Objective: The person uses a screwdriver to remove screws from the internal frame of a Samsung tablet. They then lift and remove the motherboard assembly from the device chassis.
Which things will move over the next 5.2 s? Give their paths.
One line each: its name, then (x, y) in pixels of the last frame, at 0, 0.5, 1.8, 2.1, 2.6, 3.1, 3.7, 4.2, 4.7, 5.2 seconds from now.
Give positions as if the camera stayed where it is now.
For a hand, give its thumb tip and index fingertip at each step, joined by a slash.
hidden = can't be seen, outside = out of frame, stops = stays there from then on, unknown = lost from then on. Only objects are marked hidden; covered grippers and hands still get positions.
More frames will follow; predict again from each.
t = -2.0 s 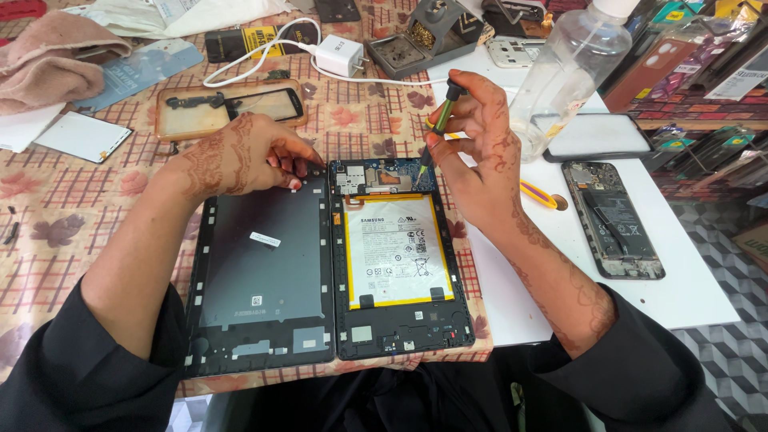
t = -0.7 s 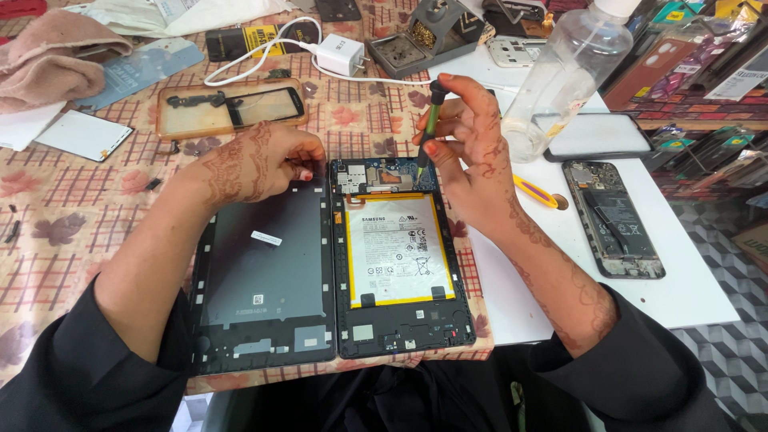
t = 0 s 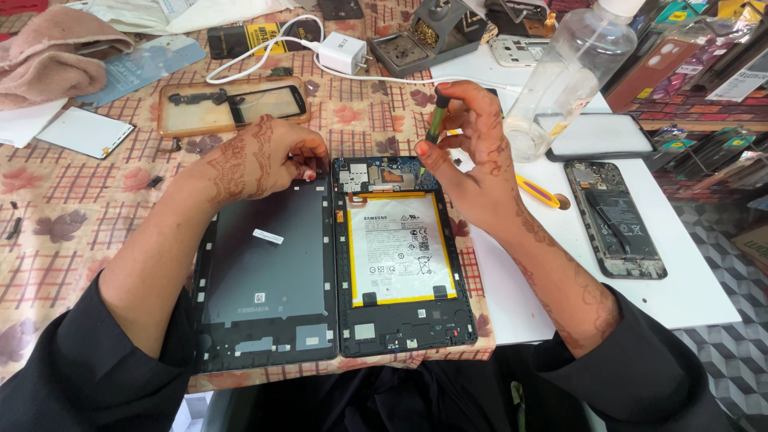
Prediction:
green and black precision screwdriver: (434, 128) (434, 127) (437, 127) (438, 125) (436, 125) (437, 127) (427, 129) (418, 129) (427, 125) (423, 125)
left hand: (315, 167)/(340, 162) (310, 159)/(338, 154) (318, 159)/(335, 147) (317, 157)/(335, 144) (314, 158)/(335, 145) (346, 173)/(358, 156) (364, 202)/(371, 183) (365, 196)/(368, 185) (342, 191)/(344, 176) (296, 178)/(298, 166)
right hand: (424, 147)/(446, 91) (421, 146)/(445, 79) (434, 138)/(461, 66) (426, 143)/(451, 74) (424, 148)/(452, 80) (445, 144)/(457, 79) (425, 144)/(469, 92) (416, 146)/(460, 95) (422, 142)/(469, 87) (420, 142)/(456, 85)

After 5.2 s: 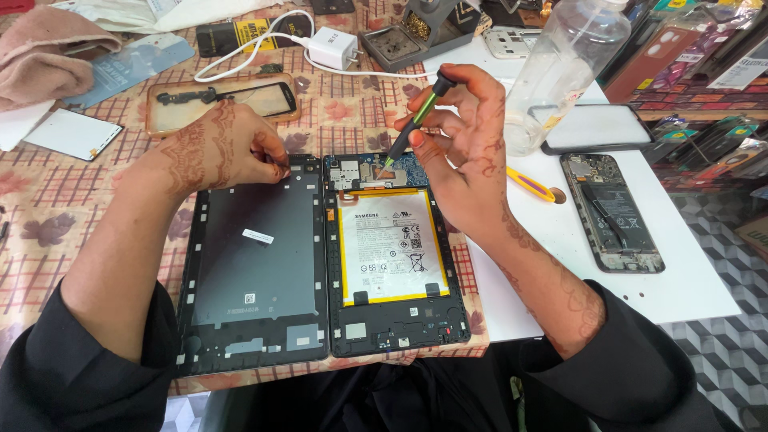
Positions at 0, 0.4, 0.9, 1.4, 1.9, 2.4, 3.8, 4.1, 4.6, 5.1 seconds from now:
right hand: (414, 137)/(449, 78) (415, 137)/(449, 78) (411, 143)/(432, 80) (404, 148)/(424, 81) (404, 148)/(426, 74) (402, 152)/(424, 77) (395, 149)/(426, 72) (411, 151)/(416, 88) (397, 153)/(420, 83) (397, 155)/(417, 92)

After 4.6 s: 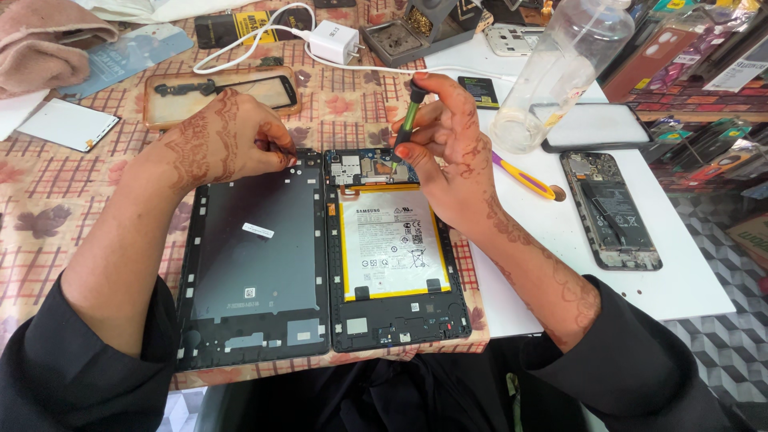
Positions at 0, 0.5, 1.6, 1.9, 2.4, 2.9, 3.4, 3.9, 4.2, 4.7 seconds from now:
left hand: (294, 163)/(298, 148) (292, 164)/(296, 149) (336, 181)/(328, 142) (326, 169)/(321, 145) (295, 148)/(283, 136) (284, 175)/(289, 159) (285, 175)/(289, 159) (284, 173)/(290, 158) (286, 174)/(292, 159) (291, 167)/(295, 150)
right hand: (396, 149)/(421, 79) (396, 152)/(418, 88) (406, 141)/(432, 73) (404, 138)/(434, 67) (403, 138)/(420, 76) (397, 143)/(418, 74) (393, 146)/(418, 73) (393, 148)/(419, 80) (399, 146)/(420, 76) (395, 146)/(422, 67)

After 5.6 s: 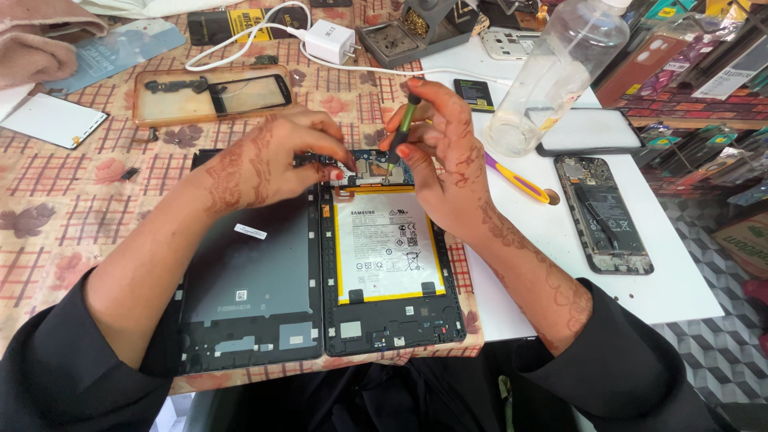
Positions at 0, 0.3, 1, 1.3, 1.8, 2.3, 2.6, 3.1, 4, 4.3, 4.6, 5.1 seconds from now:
green and black precision screwdriver: (403, 125) (407, 126) (403, 131) (402, 131) (414, 121) (414, 118) (422, 112) (417, 111) (409, 109) (410, 109) (402, 105) (395, 112)
left hand: (334, 180)/(352, 165) (323, 181)/(369, 179) (360, 201)/(367, 182) (364, 200)/(367, 187) (293, 162)/(301, 148) (278, 166)/(296, 156) (282, 165)/(296, 153) (294, 164)/(300, 160) (281, 157)/(295, 151) (281, 153)/(297, 144) (280, 162)/(292, 154) (287, 161)/(300, 154)
right hand: (400, 145)/(415, 87) (406, 144)/(425, 90) (395, 149)/(431, 92) (393, 153)/(430, 92) (402, 145)/(442, 86) (404, 140)/(444, 82) (408, 132)/(455, 72) (405, 127)/(439, 68) (400, 125)/(426, 62) (397, 123)/(424, 65) (398, 119)/(407, 53) (382, 131)/(393, 67)

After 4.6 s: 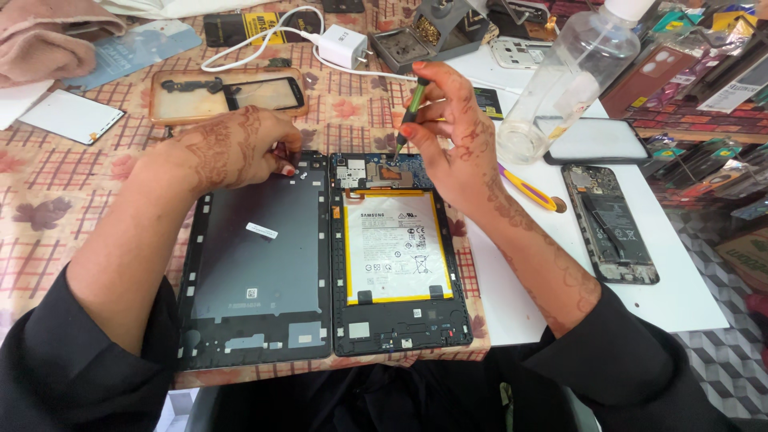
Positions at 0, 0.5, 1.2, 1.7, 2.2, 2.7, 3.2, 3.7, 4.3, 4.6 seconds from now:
green and black precision screwdriver: (412, 110) (404, 117) (411, 109) (414, 110) (416, 109) (416, 110) (413, 111) (414, 116) (398, 120) (405, 110)
left hand: (288, 163)/(301, 156) (295, 163)/(308, 156) (293, 160)/(305, 154) (309, 148)/(318, 144) (323, 153)/(323, 143) (326, 167)/(373, 168) (336, 170)/(359, 156) (359, 170)/(360, 152) (370, 178)/(362, 168) (320, 161)/(315, 142)
right hand: (406, 124)/(418, 59) (391, 135)/(404, 73) (402, 123)/(425, 50) (395, 123)/(429, 43) (411, 123)/(431, 48) (406, 124)/(436, 53) (401, 129)/(423, 61) (411, 134)/(438, 73) (392, 140)/(424, 81) (399, 125)/(421, 63)

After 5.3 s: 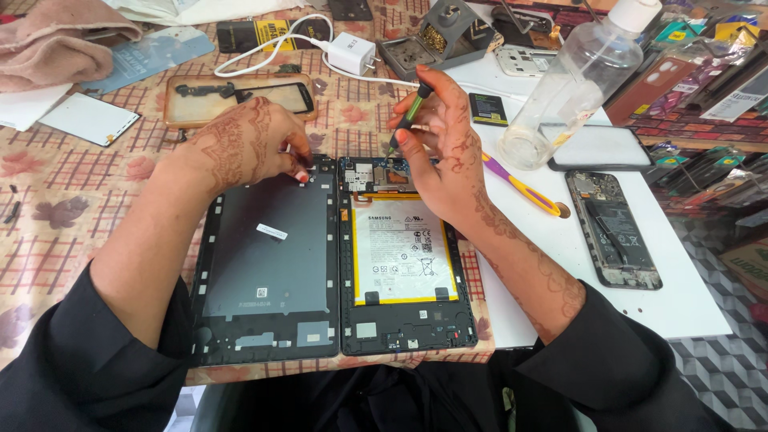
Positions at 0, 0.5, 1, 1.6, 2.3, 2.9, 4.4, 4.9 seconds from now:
green and black precision screwdriver: (408, 116) (401, 113) (377, 112) (394, 106) (398, 102) (403, 101) (395, 110) (395, 108)
left hand: (305, 174)/(312, 157) (293, 167)/(302, 158) (292, 160)/(307, 153) (290, 159)/(307, 150) (292, 159)/(309, 154) (291, 160)/(307, 154) (361, 178)/(357, 167) (285, 155)/(298, 144)
right hand: (395, 130)/(419, 64) (385, 130)/(405, 63) (369, 128)/(379, 63) (378, 117)/(403, 28) (382, 112)/(403, 23) (383, 127)/(404, 37) (400, 130)/(429, 45) (385, 121)/(408, 53)

